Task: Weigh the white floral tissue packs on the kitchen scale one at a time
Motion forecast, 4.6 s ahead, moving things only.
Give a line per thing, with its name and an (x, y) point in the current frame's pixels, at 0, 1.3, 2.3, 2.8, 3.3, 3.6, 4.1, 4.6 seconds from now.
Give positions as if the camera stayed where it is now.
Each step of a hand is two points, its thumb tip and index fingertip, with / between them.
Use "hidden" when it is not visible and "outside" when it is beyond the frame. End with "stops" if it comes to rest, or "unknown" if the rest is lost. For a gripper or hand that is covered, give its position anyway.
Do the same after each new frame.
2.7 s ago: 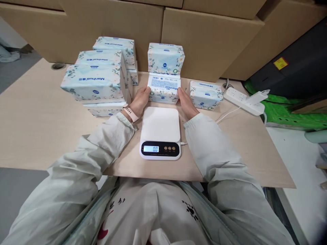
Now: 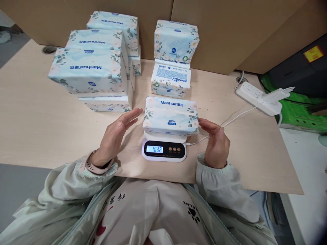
white floral tissue pack: (171, 116) (189, 48) (178, 60) stops
white floral tissue pack: (89, 71) (89, 71) (93, 75) (165, 110) stops
left hand: (121, 119)/(138, 110) (170, 67)/(179, 47) (13, 59)/(67, 53) (136, 126)/(138, 95) (123, 122)/(132, 99) (120, 120)/(130, 98) (119, 119)/(131, 99) (115, 121)/(127, 99)
right hand: (222, 127)/(200, 124) (205, 82)/(202, 63) unknown

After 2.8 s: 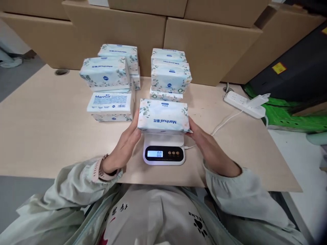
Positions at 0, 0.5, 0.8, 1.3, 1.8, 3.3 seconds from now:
left hand: (140, 130)/(141, 105) (128, 128)/(135, 109) (125, 126)/(134, 108) (124, 125)/(134, 109) (122, 127)/(131, 109) (122, 128)/(132, 109)
right hand: (192, 131)/(185, 113) (217, 125)/(200, 118) (220, 124)/(201, 118) (225, 124)/(203, 117) (229, 123)/(207, 118) (233, 125)/(206, 118)

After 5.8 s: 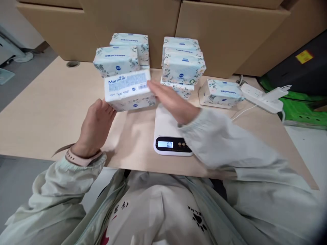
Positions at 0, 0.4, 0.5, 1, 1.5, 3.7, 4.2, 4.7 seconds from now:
white floral tissue pack: (130, 91) (181, 106) (182, 108) (181, 108) (181, 108) hidden (228, 69) (228, 69)
white floral tissue pack: (117, 61) (117, 61) (117, 61) (117, 61) (117, 61) (117, 61) (117, 61) (164, 79)

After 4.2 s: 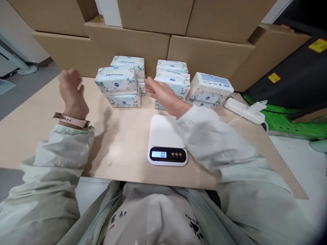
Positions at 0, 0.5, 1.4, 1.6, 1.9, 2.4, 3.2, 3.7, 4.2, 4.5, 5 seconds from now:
white floral tissue pack: (117, 80) (155, 97) (173, 122) (173, 122) (173, 122) (173, 122) (208, 113) stops
white floral tissue pack: (124, 100) (124, 100) (124, 100) (124, 100) (124, 100) (124, 100) (124, 100) (124, 100) (126, 93) (166, 117) (168, 120)
right hand: (143, 71)/(139, 81) (185, 122)/(179, 97) (211, 134)/(198, 126) (211, 135)/(198, 126) (212, 134)/(197, 127) (209, 134)/(195, 129) (217, 119)/(220, 112) (163, 98)/(155, 102) (152, 103)/(148, 95) (193, 140)/(190, 122) (216, 138)/(201, 132)

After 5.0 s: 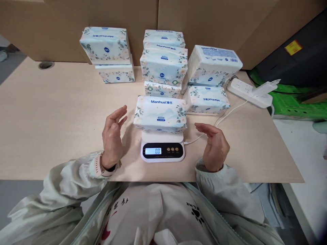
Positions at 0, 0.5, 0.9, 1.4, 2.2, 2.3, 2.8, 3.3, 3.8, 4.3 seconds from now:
white floral tissue pack: (160, 114) (160, 114) (160, 114) (160, 114) (160, 114) (160, 114) (157, 113) (237, 78) (223, 86) (223, 86)
left hand: (116, 122)/(123, 110) (115, 121)/(122, 113) (115, 120)/(122, 113) (114, 120)/(124, 118) (114, 119)/(123, 125) (118, 118)/(125, 122) (126, 120)/(136, 116) (217, 87)/(212, 76) (55, 11)/(79, 37) (59, 33)/(100, 43)
right hand: (217, 132)/(200, 126) (220, 131)/(201, 127) (219, 130)/(200, 127) (219, 131)/(199, 127) (219, 132)/(198, 130) (219, 132)/(198, 130) (177, 131)/(179, 108) (242, 95)/(265, 75) (206, 79)/(186, 65) (108, 21)/(127, 42)

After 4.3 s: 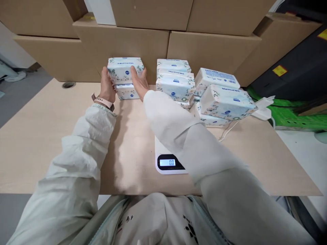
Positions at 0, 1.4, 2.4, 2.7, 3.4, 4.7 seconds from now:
white floral tissue pack: (125, 70) (180, 129) stops
left hand: (94, 63)/(119, 68) (154, 144)/(152, 123) (140, 134)/(146, 126) (141, 134)/(147, 126) (139, 133)/(147, 126) (140, 132)/(148, 130)
right hand: (133, 54)/(143, 67) (204, 155)/(210, 131) (242, 145)/(224, 132) (252, 147)/(226, 132) (256, 147)/(223, 138) (245, 144)/(219, 139)

